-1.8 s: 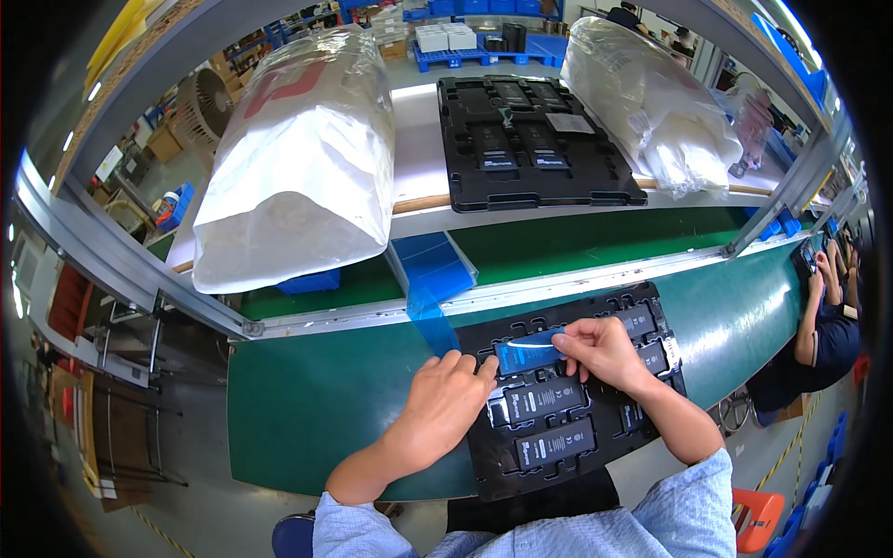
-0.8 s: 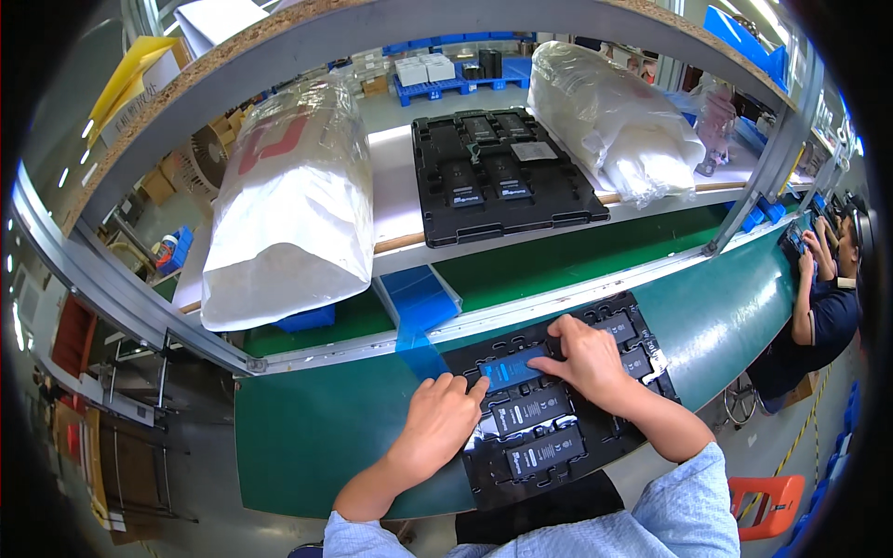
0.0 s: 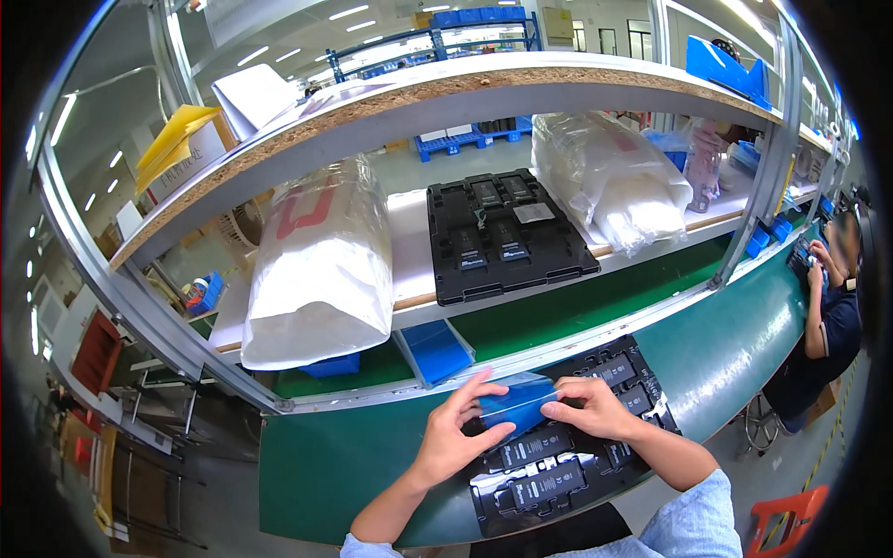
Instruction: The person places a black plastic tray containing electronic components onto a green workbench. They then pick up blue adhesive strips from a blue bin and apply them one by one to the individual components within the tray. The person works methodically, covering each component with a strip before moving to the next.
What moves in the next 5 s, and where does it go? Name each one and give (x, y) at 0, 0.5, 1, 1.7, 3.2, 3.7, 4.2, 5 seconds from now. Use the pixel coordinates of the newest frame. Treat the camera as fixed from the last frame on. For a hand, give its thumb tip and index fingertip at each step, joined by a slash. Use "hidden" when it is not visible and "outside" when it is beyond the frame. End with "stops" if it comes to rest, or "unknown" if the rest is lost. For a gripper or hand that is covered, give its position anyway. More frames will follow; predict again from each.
blue adhesive strip: (519, 395) (524, 404) (520, 398) (541, 441) (533, 446) stops
clear plastic backing sheet: (513, 406) (513, 388) (505, 381) (454, 438) (451, 432) (450, 434) (479, 461) (517, 431)
left hand: (509, 425)/(496, 375) (508, 417)/(508, 408) (505, 414)/(492, 415) (488, 484)/(489, 464) (485, 479)/(498, 455) (490, 483)/(502, 461) (482, 464)/(498, 432) (497, 428)/(483, 429)
right hand: (545, 409)/(545, 409) (549, 407)/(548, 397) (555, 394)/(548, 392) (566, 424)/(569, 432) (556, 434)/(561, 437) (553, 436)/(559, 435) (548, 424)/(552, 403) (548, 427)/(541, 420)

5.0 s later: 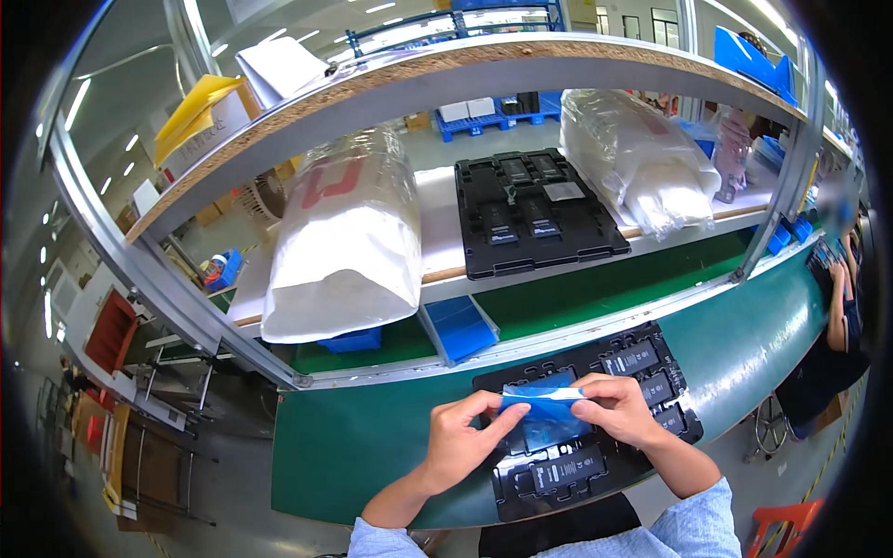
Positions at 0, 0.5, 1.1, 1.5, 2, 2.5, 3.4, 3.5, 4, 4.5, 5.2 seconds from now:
blue adhesive strip: (541, 399) (591, 402) (568, 466) stops
blue adhesive strip: hidden hidden hidden hidden hidden hidden hidden hidden hidden (595, 389) (634, 320)
clear plastic backing sheet: (541, 413) (500, 490) (472, 462) (474, 459) (473, 457) (473, 456) (471, 458) (471, 456) (493, 505) (585, 423) (626, 369)
left hand: (523, 409)/(508, 409) (484, 432)/(458, 439) (511, 499)/(518, 483) (512, 499)/(517, 484) (511, 499)/(518, 483) (494, 501)/(515, 480) (513, 499)/(529, 478) (512, 498)/(528, 478) (512, 475)/(539, 454) (575, 402)/(563, 336) (622, 335)/(605, 306)
right hand: (573, 409)/(566, 403) (622, 393)/(615, 400) (597, 456)/(597, 461) (594, 459)/(594, 464) (593, 460)/(594, 464) (592, 459)/(593, 464) (586, 463)/(602, 456) (602, 450)/(620, 449) (689, 391)/(696, 398) (610, 401)/(607, 387) (661, 320)/(649, 321)

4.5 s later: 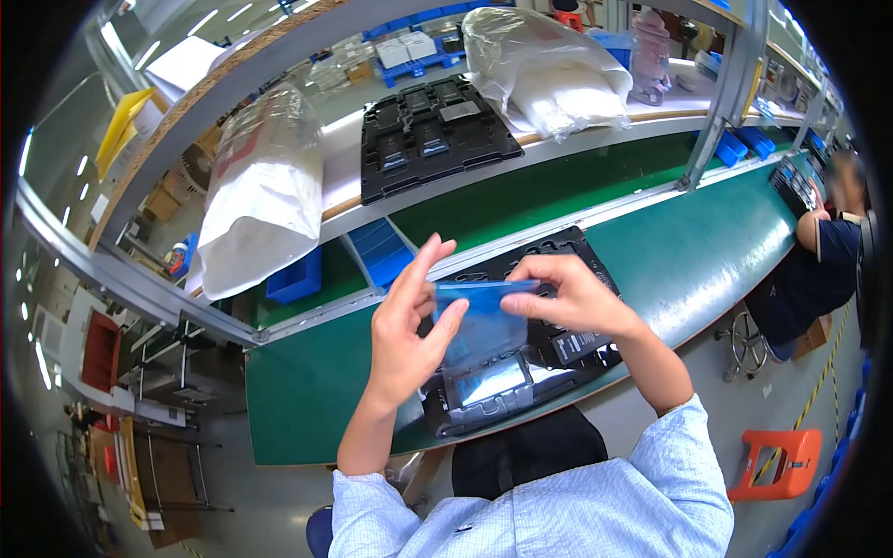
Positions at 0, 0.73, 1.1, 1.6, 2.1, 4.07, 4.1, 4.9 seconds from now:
blue adhesive strip: (484, 293) (528, 219) (550, 204) (552, 264) stops
clear plastic backing sheet: (483, 329) (529, 272) (495, 297) (517, 364) (512, 361) (515, 361) (516, 361) (540, 386)
left hand: (466, 308)/(439, 242) (514, 237)/(499, 211) (489, 223)/(469, 241) (520, 314)/(516, 299) (520, 313)/(515, 302) (517, 313)/(523, 292) (517, 312)/(522, 291) (535, 382)/(530, 321)
right hand: (508, 305)/(510, 293) (558, 219)/(552, 222) (578, 203)/(569, 203) (573, 260)/(576, 270) (566, 260)/(569, 268) (613, 251)/(624, 254) (617, 253)/(626, 256) (568, 390)/(558, 380)

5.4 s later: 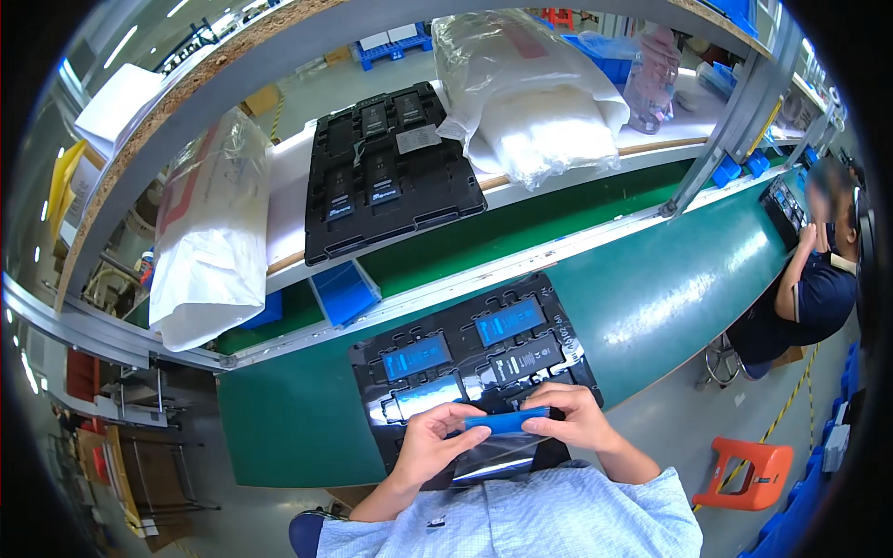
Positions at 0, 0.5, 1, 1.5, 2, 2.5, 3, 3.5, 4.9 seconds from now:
blue adhesive strip: (505, 420) (513, 419) (533, 360) (525, 363) stops
blue adhesive strip: hidden hidden hidden hidden hidden hidden hidden (530, 440) (493, 465)
clear plastic backing sheet: (495, 449) (513, 445) (522, 450) (523, 451) (522, 451) (522, 450) (529, 448) (524, 452) (491, 478)
left hand: (482, 431)/(482, 415) (495, 429)/(482, 435) (504, 413)/(496, 404) (507, 406)/(496, 388) (506, 406)/(495, 386) (508, 405)/(503, 383) (506, 405)/(502, 385) (511, 447)/(514, 432) (504, 461)/(493, 458)
right hand: (525, 427)/(522, 410) (542, 424)/(539, 413) (556, 344)/(559, 353) (547, 350)/(551, 355) (546, 349)/(550, 354) (544, 351)/(549, 353) (550, 347)/(564, 333) (549, 432)/(545, 422) (514, 477)/(510, 455)

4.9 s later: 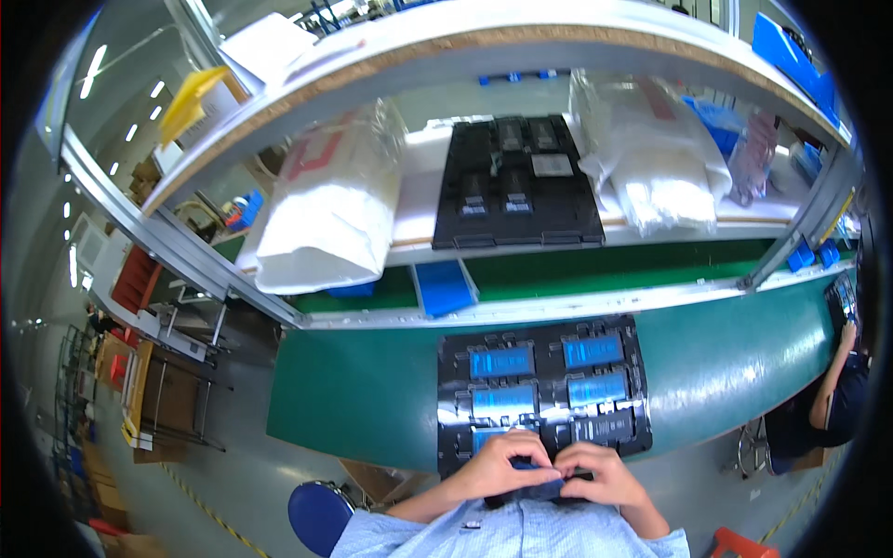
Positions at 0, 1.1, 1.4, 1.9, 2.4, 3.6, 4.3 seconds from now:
blue adhesive strip: (541, 477) (567, 458) (619, 421) (599, 431) stops
clear plastic backing sheet: (534, 490) (539, 480) (526, 466) (536, 488) stops
left hand: (553, 476)/(544, 471) (535, 451)/(541, 449) (485, 439)/(493, 435) (554, 458)/(560, 444) (556, 459)/(561, 443) (549, 462)/(572, 440) (549, 459)/(571, 440)
right hand: (556, 493)/(558, 473) (591, 462)/(594, 455) (647, 416)/(645, 422) (627, 425)/(626, 430) (623, 427)/(622, 431) (619, 429)/(620, 430) (645, 407)/(649, 412)

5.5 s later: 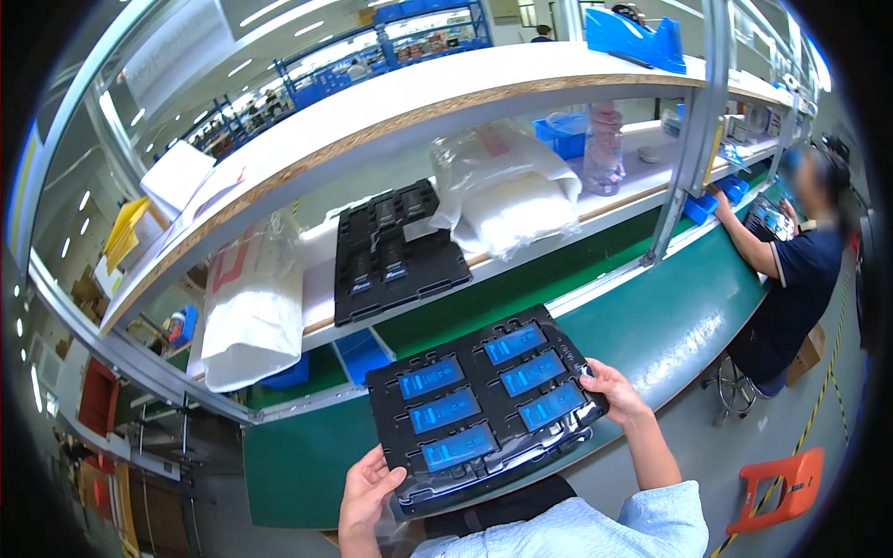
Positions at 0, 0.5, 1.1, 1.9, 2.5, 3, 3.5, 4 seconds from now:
black plastic tray with batteries: (488, 395) (605, 318) (630, 316) stops
blue adhesive strip: (430, 377) (568, 294) (596, 300) stops
blue adhesive strip: (444, 410) (577, 322) (605, 324) stops
blue adhesive strip: (458, 448) (586, 349) (613, 348) stops
blue adhesive strip: (513, 343) (630, 285) (650, 288) stops
blue adhesive strip: (532, 372) (642, 309) (658, 308) stops
blue adhesive strip: (551, 406) (652, 335) (667, 331) stops
clear plastic backing sheet: (402, 525) (493, 400) (533, 389) (445, 418) (375, 549) (380, 526) (378, 529) hidden
left hand: (407, 467)/(398, 436) (536, 346)/(523, 347) (592, 343)/(583, 346) (404, 422)/(418, 391) outside (365, 543)/(378, 542) (293, 545)/(279, 549) (361, 366)/(347, 353)
right hand: (581, 378)/(571, 362) (670, 320)/(664, 311) (685, 320)/(686, 312) (443, 392)/(435, 393) (438, 353)/(448, 346) (443, 352)/(454, 345) (443, 359)/(451, 351) (433, 364)/(441, 357)

